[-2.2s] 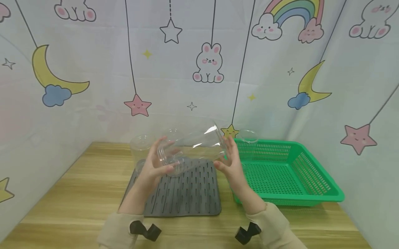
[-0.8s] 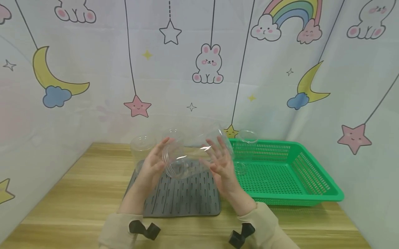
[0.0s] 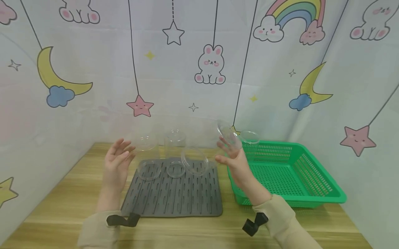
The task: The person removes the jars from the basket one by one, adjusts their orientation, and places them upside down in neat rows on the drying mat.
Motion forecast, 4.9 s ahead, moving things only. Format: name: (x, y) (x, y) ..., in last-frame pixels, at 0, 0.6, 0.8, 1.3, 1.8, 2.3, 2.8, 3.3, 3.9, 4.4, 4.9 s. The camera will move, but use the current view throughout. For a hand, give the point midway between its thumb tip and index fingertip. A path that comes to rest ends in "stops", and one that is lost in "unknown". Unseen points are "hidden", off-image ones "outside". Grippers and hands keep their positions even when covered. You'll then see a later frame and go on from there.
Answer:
wide clear plastic jar: (211, 148) (208, 148) (206, 149) (204, 152) (203, 155) stops
left hand: (125, 145) (123, 159) (124, 162) (126, 169) (129, 173) stops
right hand: (218, 142) (214, 141) (209, 141) (204, 144) (202, 148) (202, 150) (203, 151) (203, 151) (208, 142) (233, 123) (254, 128)

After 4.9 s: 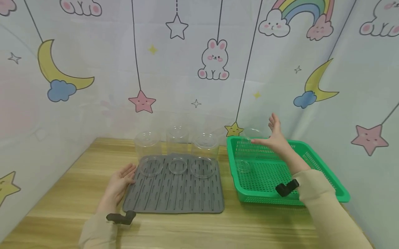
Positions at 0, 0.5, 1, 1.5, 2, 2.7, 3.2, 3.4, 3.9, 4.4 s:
slim clear plastic jar: (247, 150) (247, 150) (247, 150) (248, 151) (250, 147) (256, 135) (252, 128) (243, 131) (222, 147) (211, 157)
left hand: (131, 171) (131, 172) (131, 172) (131, 172) (131, 172) (122, 160) (121, 144) (129, 141) (156, 143) (176, 152)
right hand: (258, 126) (252, 138) (247, 142) (244, 142) (246, 138) (251, 124) (242, 118) (230, 123) (203, 145) (190, 158)

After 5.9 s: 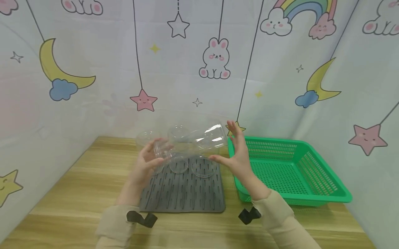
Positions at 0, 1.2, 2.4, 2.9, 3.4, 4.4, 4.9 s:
slim clear plastic jar: (190, 142) (197, 147) (173, 161) (155, 172) (146, 177) (141, 177) (140, 178)
left hand: (163, 149) (168, 150) (130, 155) (129, 160) (133, 165) (136, 167) (136, 167)
right hand: (218, 137) (214, 139) (181, 147) (158, 158) (147, 163) (139, 163) (138, 163)

